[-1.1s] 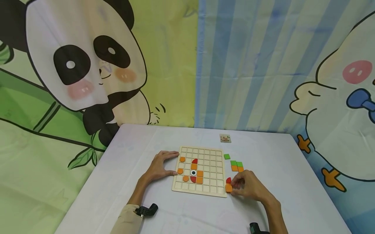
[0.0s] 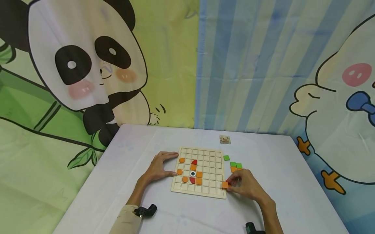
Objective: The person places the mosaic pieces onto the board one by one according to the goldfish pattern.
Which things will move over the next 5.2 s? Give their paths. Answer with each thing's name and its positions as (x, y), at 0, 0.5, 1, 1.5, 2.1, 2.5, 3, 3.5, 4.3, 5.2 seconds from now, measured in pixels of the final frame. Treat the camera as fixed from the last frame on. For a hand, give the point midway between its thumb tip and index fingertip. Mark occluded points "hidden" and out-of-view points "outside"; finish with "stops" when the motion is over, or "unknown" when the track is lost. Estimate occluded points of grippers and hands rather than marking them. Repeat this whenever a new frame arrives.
orange square tile: (225, 185) (223, 181) (219, 177) (216, 176) (214, 173) (213, 173) (211, 173) (208, 171) (205, 169) (203, 169)
right hand: (226, 188) (224, 185) (221, 181) (217, 178) (215, 176) (214, 176) (212, 175) (209, 173) (206, 171) (203, 170)

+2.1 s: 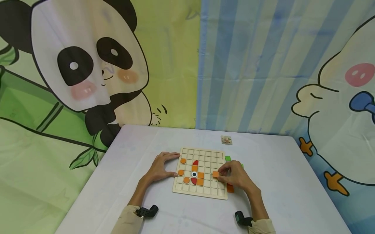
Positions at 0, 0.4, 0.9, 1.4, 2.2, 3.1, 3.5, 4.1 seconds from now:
orange square tile: (216, 174) (215, 174) (212, 173) (210, 172) (206, 169) (204, 169) stops
right hand: (217, 177) (216, 177) (213, 175) (211, 174) (207, 172) (205, 171) stops

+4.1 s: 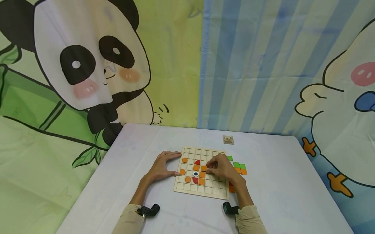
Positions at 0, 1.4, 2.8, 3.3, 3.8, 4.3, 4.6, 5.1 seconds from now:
right hand: (204, 170) (210, 170) (230, 173) (233, 174) (236, 174) (241, 173) (243, 174) (244, 175)

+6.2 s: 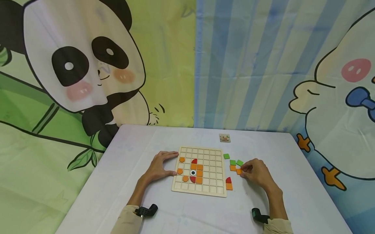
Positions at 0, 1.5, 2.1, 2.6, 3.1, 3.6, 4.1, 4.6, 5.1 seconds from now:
orange square tile: (239, 172) (238, 174) (238, 174) (238, 175) (235, 174) (233, 175) (230, 175) (228, 176) (226, 176)
right hand: (240, 174) (240, 177) (240, 177) (238, 177) (236, 177) (234, 177) (232, 178) (230, 179) (228, 180)

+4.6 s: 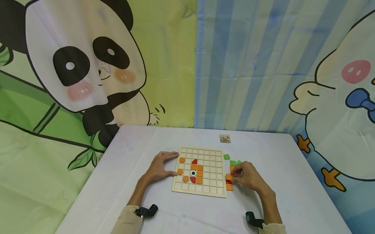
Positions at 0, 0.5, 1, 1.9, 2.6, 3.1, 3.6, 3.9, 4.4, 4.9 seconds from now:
orange square tile: (229, 177) (227, 177) (224, 178) (219, 180) (214, 182) (211, 183) (209, 183) stops
right hand: (230, 180) (228, 180) (225, 181) (220, 183) (216, 184) (212, 186) (209, 186) stops

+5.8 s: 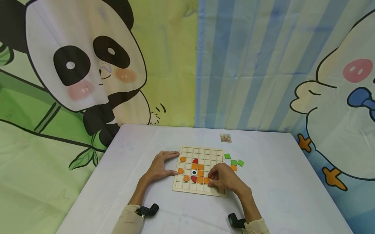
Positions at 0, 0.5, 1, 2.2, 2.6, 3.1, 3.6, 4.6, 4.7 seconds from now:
right hand: (207, 183) (210, 183) (214, 182) (228, 181) (231, 187) (232, 190) (234, 190) stops

